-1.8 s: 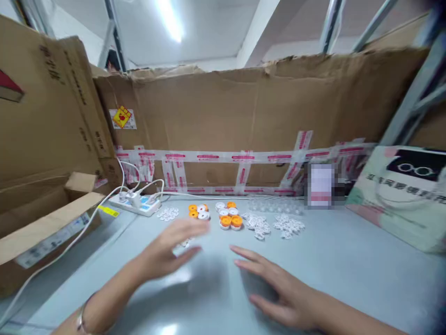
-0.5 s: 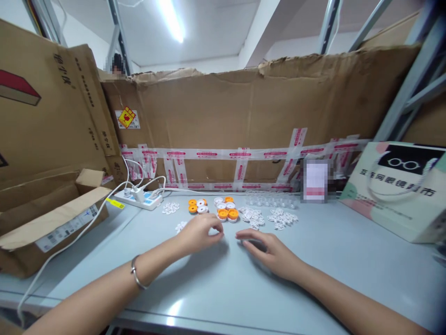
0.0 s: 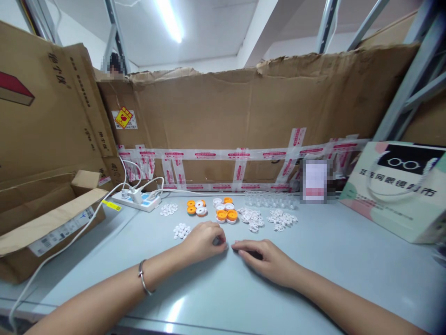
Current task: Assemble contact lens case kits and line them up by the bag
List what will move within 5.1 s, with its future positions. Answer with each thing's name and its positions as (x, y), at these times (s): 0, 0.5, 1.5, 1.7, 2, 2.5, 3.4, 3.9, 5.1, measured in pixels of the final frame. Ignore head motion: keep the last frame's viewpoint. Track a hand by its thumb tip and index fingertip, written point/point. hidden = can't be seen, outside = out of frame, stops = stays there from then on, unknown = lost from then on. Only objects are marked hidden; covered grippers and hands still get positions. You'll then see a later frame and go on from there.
orange round cap: (191, 210) (191, 210) (219, 231) (222, 239) (222, 242) (221, 241) stops
left hand: (225, 247)/(225, 246) (189, 210)/(191, 210) (213, 232)/(216, 236) (217, 241)/(218, 242) (218, 244)/(219, 246) (215, 243)/(215, 245) (149, 227)/(153, 227) (152, 225)/(155, 227) (212, 233)/(215, 236)
right hand: (241, 253)/(228, 249) (240, 249)/(229, 248) (238, 243)/(229, 242) (238, 243)/(228, 240) (236, 254)/(221, 243) (234, 260)/(217, 246) (233, 249)/(223, 242) (232, 249)/(222, 243) (219, 248)/(217, 239)

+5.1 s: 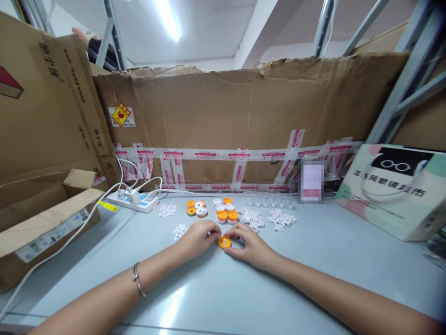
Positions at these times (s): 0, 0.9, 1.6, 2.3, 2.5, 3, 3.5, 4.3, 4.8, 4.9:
small white gear: hidden hidden hidden hidden hidden hidden hidden (185, 227) (212, 230) (218, 235)
left hand: (217, 234)/(220, 237) (222, 240)/(226, 245) (218, 245)/(229, 247) (218, 244)/(229, 244) (218, 244)/(229, 245) (215, 245)/(228, 246) (215, 247)/(228, 246) (184, 225)/(186, 229) (209, 229)/(210, 233) (217, 235)/(216, 238)

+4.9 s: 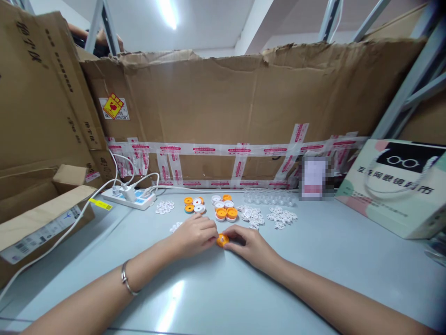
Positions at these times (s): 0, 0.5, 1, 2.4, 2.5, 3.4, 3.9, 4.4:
small white gear: hidden hidden hidden (184, 232) (184, 232) (226, 234) (223, 238) (223, 239)
left hand: (216, 237)/(214, 240) (215, 236)/(218, 242) (211, 237)/(218, 242) (179, 231)/(184, 236) (178, 231)/(184, 235) (214, 238)/(220, 239) (214, 244)/(220, 244) (213, 244)/(220, 245)
right hand: (225, 244)/(221, 240) (225, 245)/(221, 240) (224, 245)/(220, 240) (222, 242)/(221, 237) (223, 240)/(222, 235) (228, 235)/(223, 237) (226, 241)/(220, 242) (228, 241)/(221, 243)

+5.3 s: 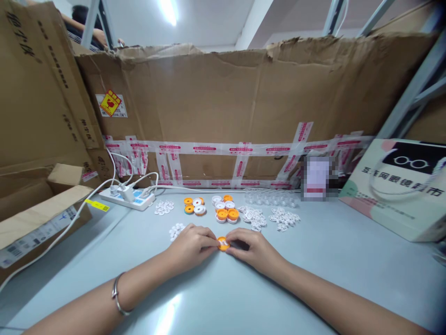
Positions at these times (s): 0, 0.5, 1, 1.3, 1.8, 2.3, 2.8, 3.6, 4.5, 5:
orange round cap: (223, 244) (223, 245) (223, 245) (223, 245) (223, 245) (223, 245) (223, 245) (226, 239) (224, 233) (222, 236)
small white gear: hidden hidden (220, 244) (220, 244) (220, 244) (220, 244) (220, 244) (223, 239) (220, 233) hidden
small white gear: (225, 243) (225, 244) (225, 245) (225, 245) (225, 245) (225, 245) (225, 245) (229, 238) (227, 232) hidden
white round lid: (230, 205) (230, 205) (230, 205) (230, 205) (228, 205) (229, 198) (215, 227) (211, 223) (215, 224) (218, 228)
left hand: (216, 247)/(223, 249) (216, 248)/(223, 250) (215, 241)/(221, 244) (212, 241)/(216, 241) (208, 240)/(213, 240) (207, 233)/(213, 229) (213, 235)/(215, 223) (213, 230)/(214, 220) (213, 221)/(217, 216) (219, 230)/(220, 225)
right hand: (227, 248)/(223, 246) (227, 249)/(223, 250) (232, 239)/(229, 230) (240, 218)/(238, 212) (230, 201)/(232, 199) (231, 195)/(232, 192) (223, 228)/(222, 223) (224, 251)/(224, 234) (220, 243)/(223, 229) (218, 246)/(224, 231)

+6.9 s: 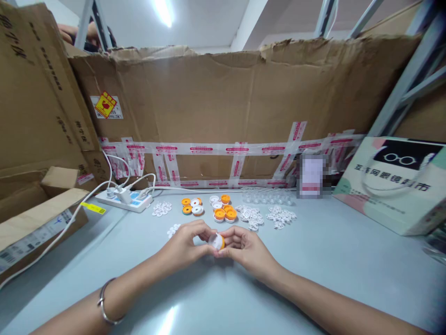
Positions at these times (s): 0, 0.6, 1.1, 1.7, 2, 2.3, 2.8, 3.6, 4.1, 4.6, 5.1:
white round lid: (217, 243) (216, 234) (218, 237) (218, 236) (218, 235) (217, 243) (217, 246) (219, 243) (220, 245) (220, 246) (216, 245)
white perforated lens basket: hidden hidden hidden hidden hidden hidden hidden (254, 218) (227, 238) (226, 245) (215, 238)
left hand: (218, 252)/(215, 243) (217, 239)/(219, 229) (218, 244)/(220, 235) (215, 242)/(224, 234) (217, 240)/(221, 232) (216, 251)/(223, 242) (219, 255)/(221, 247) (221, 250)/(220, 229) (221, 240)/(227, 224) (225, 252)/(234, 242) (215, 243)/(215, 236)
right hand: (215, 256)/(221, 241) (218, 246)/(222, 233) (217, 250)/(221, 236) (219, 249)/(220, 234) (223, 244)/(218, 233) (219, 246)/(216, 241) (229, 232)/(226, 228) (260, 217)/(256, 220) (227, 241)/(229, 242) (225, 246)/(226, 249) (285, 227)/(276, 224)

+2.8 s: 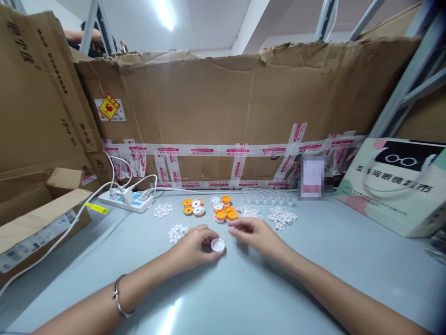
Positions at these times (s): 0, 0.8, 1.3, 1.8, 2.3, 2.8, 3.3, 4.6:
white perforated lens basket: hidden (254, 218) (227, 237) (226, 244) (216, 238) stops
white perforated lens basket: hidden hidden hidden hidden (276, 220) (260, 221) (224, 240) (225, 240)
left hand: (219, 254)/(222, 246) (221, 249)/(221, 229) (221, 239)/(227, 224) (226, 250)/(234, 241) (216, 242)/(216, 235) (216, 241)/(216, 234) (223, 246)/(226, 236) (226, 245)/(227, 236)
right hand: (230, 231)/(227, 228) (260, 217)/(256, 220) (227, 240)/(229, 241) (225, 244)/(226, 248) (285, 227)/(276, 224) (257, 223)/(259, 227) (224, 238)/(222, 240) (224, 234)/(223, 243)

